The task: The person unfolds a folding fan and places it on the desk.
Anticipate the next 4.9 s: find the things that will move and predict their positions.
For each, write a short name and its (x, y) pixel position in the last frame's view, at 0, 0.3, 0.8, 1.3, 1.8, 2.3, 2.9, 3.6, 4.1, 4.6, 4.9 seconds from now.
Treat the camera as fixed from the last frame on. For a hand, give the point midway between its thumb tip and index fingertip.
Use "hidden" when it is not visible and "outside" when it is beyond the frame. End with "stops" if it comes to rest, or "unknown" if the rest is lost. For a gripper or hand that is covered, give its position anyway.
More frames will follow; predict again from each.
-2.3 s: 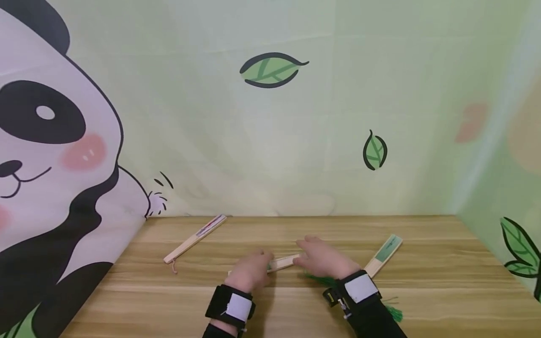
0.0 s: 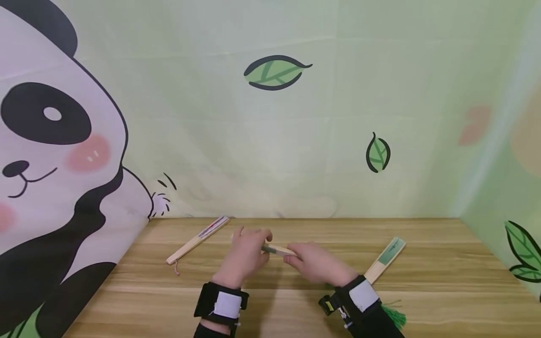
green folding fan with tassel: (270, 249) (274, 236) (274, 217) (280, 205) (292, 197) (294, 186) (300, 182) (302, 181) (304, 180) stops
left hand: (266, 242) (258, 221) (243, 193) (285, 211) (296, 208) stops
right hand: (283, 253) (283, 245) (285, 228) (291, 223) (301, 219) (301, 212) (307, 206) (311, 203) (313, 201) stops

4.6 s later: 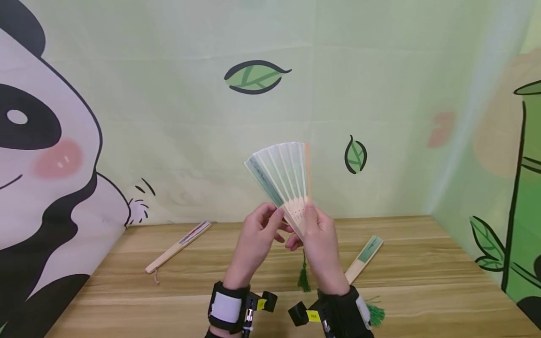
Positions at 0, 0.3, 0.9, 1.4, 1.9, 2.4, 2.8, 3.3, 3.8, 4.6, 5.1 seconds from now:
left hand: (282, 208) (282, 208) (281, 209) (280, 210) (282, 206) (279, 210) (277, 210) (272, 204) (268, 202) (265, 199) (264, 198)
right hand: (294, 202) (297, 202) (297, 201) (299, 199) (300, 198) (302, 197) (305, 197) (308, 205) (312, 204) stops

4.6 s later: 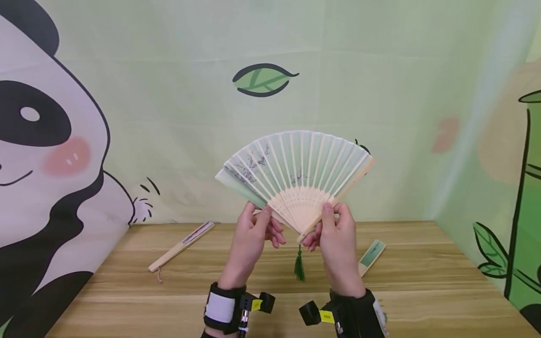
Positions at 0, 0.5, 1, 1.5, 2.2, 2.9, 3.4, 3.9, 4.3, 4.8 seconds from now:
green folding fan with tassel: (298, 176) (298, 175) (298, 174) (300, 173) (301, 171) (306, 168) (312, 165) (319, 162) stops
left hand: (270, 200) (269, 199) (268, 198) (269, 200) (268, 202) (268, 198) (270, 201) (276, 213) stops
right hand: (317, 204) (317, 204) (318, 203) (319, 203) (322, 203) (327, 202) (333, 201) (342, 202) (346, 204) (347, 205)

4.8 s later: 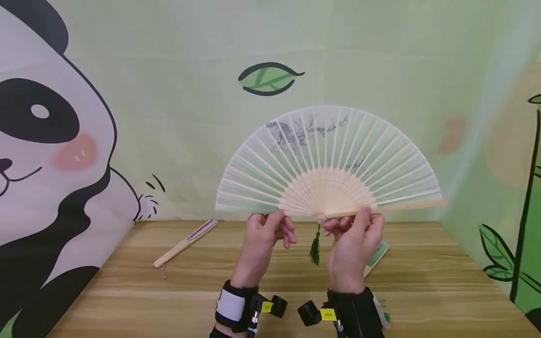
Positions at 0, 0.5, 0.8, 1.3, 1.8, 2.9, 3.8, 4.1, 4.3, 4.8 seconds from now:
green folding fan with tassel: (328, 162) (356, 166) (360, 173) (376, 191) (358, 225) (336, 253) (333, 245) stops
green folding fan with tassel: (374, 260) (374, 260) (374, 260) (374, 260) (374, 260) (374, 260) (374, 260) (381, 264) (388, 255) (389, 243)
left hand: (282, 209) (290, 214) (271, 211) (264, 229) (269, 264) (277, 293) (284, 274) (328, 275) (348, 276) (358, 277)
right hand: (351, 205) (355, 207) (353, 208) (361, 217) (352, 230) (347, 253) (359, 250) (364, 254) (367, 258) (364, 259)

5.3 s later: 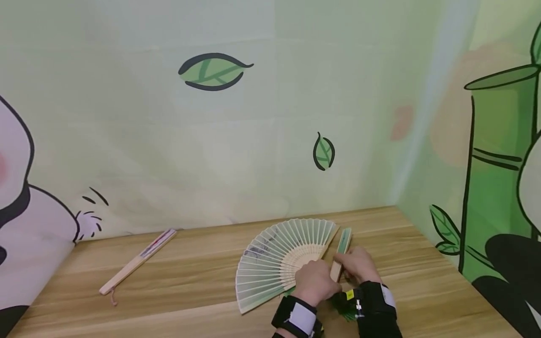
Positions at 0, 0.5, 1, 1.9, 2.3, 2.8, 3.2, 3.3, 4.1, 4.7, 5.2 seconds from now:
green folding fan with tassel: (340, 256) (341, 237) (313, 221) (256, 214) (256, 217) (250, 215) (256, 213) (256, 213) (253, 210) (257, 201) (270, 192)
left hand: (325, 275) (320, 263) (300, 245) (265, 234) (264, 227) (259, 221) (263, 219) stops
right hand: (332, 252) (326, 230) (298, 213) (261, 211) (265, 217) (263, 218) (267, 215) (266, 214) (266, 212) (274, 208) (283, 204)

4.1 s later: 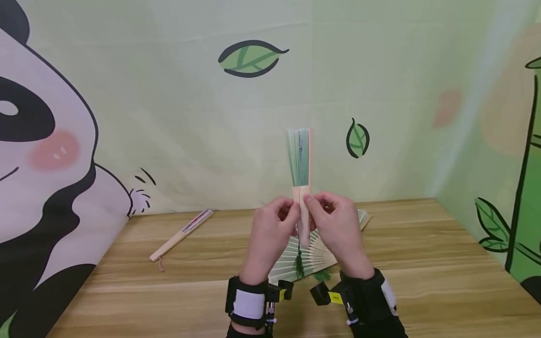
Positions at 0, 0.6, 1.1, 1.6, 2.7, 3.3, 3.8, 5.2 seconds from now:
green folding fan with tassel: (301, 184) (303, 176) (305, 166) (305, 165) (304, 160) (304, 155) (307, 150) (321, 144)
left hand: (295, 204) (295, 203) (293, 201) (292, 198) (288, 193) (286, 192) (284, 194) (278, 193)
right hand: (299, 197) (306, 193) (315, 190) (317, 190) (323, 187) (330, 186) (335, 184) (353, 181)

